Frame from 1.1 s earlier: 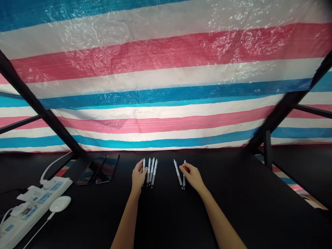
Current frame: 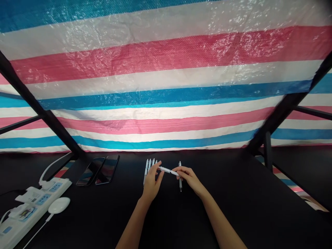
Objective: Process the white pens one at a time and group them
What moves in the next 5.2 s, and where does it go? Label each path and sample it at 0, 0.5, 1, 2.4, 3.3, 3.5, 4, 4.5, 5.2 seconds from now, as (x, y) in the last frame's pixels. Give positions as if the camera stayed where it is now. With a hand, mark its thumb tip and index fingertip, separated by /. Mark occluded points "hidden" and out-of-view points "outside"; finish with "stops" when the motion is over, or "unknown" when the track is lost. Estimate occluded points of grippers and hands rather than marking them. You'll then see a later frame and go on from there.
white pen: (169, 172) (169, 177) (171, 173) (170, 169) (168, 169) (167, 169) (161, 165) (162, 164) (164, 166)
left hand: (163, 172)/(162, 163) (162, 172)/(163, 178) (164, 173)/(165, 174) (154, 166)/(159, 171) (153, 165)/(158, 172) (151, 164)/(156, 171) (144, 163)/(149, 166) (145, 163)/(150, 166) (147, 164)/(151, 171)
right hand: (177, 171)/(172, 172) (177, 168)/(177, 170) (180, 167)/(179, 168) (180, 170)/(180, 162) (180, 166)/(181, 174) (180, 169)/(178, 169) (185, 165)/(184, 164) stops

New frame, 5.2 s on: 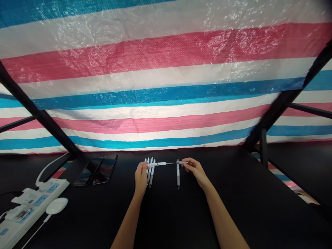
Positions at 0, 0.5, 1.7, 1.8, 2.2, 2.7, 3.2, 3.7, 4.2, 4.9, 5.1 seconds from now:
white pen: (161, 164) (164, 165) (167, 166) (167, 167) (167, 165) (168, 167) (166, 165) stops
left hand: (144, 163)/(148, 170) (148, 163)/(151, 170) (151, 165)/(154, 170) (151, 165)/(155, 171) (151, 164)/(155, 170) stops
right hand: (183, 163)/(182, 161) (181, 164)/(180, 162) (178, 167)/(177, 164) (178, 167)/(177, 164) (178, 166)/(176, 163) (180, 161)/(182, 175) (178, 165)/(177, 164) (178, 168)/(177, 166) (179, 164)/(179, 171) (179, 165)/(178, 164) (180, 162)/(180, 167)

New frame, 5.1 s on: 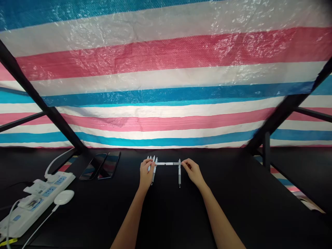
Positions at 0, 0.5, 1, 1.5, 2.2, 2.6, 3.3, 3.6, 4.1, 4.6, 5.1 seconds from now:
white pen: (168, 163) (171, 165) (170, 167) (172, 172) (168, 174) (157, 176) (158, 177) (148, 171) (142, 168) stops
white pen: (179, 174) (179, 174) (179, 174) (179, 174) (179, 174) (179, 174) (179, 174) (179, 174) (178, 174) (174, 164) (168, 170)
left hand: (153, 162)/(157, 166) (155, 163)/(157, 165) (151, 160)/(154, 162) (161, 163)/(153, 153) (156, 161)/(150, 152) (154, 161)/(149, 152) (157, 163)/(154, 154) (147, 159)/(144, 161) (144, 165)/(143, 159) (153, 164)/(152, 156) (160, 167)/(161, 164)
right hand: (182, 161)/(182, 166) (183, 159)/(188, 171) (178, 164)/(181, 177) (170, 177)/(170, 186) (171, 172)/(170, 183) (183, 159)/(180, 167) (185, 158)/(181, 167) (183, 159)/(180, 167) (176, 172)/(176, 170) (177, 166)/(174, 165) (175, 170)/(172, 176)

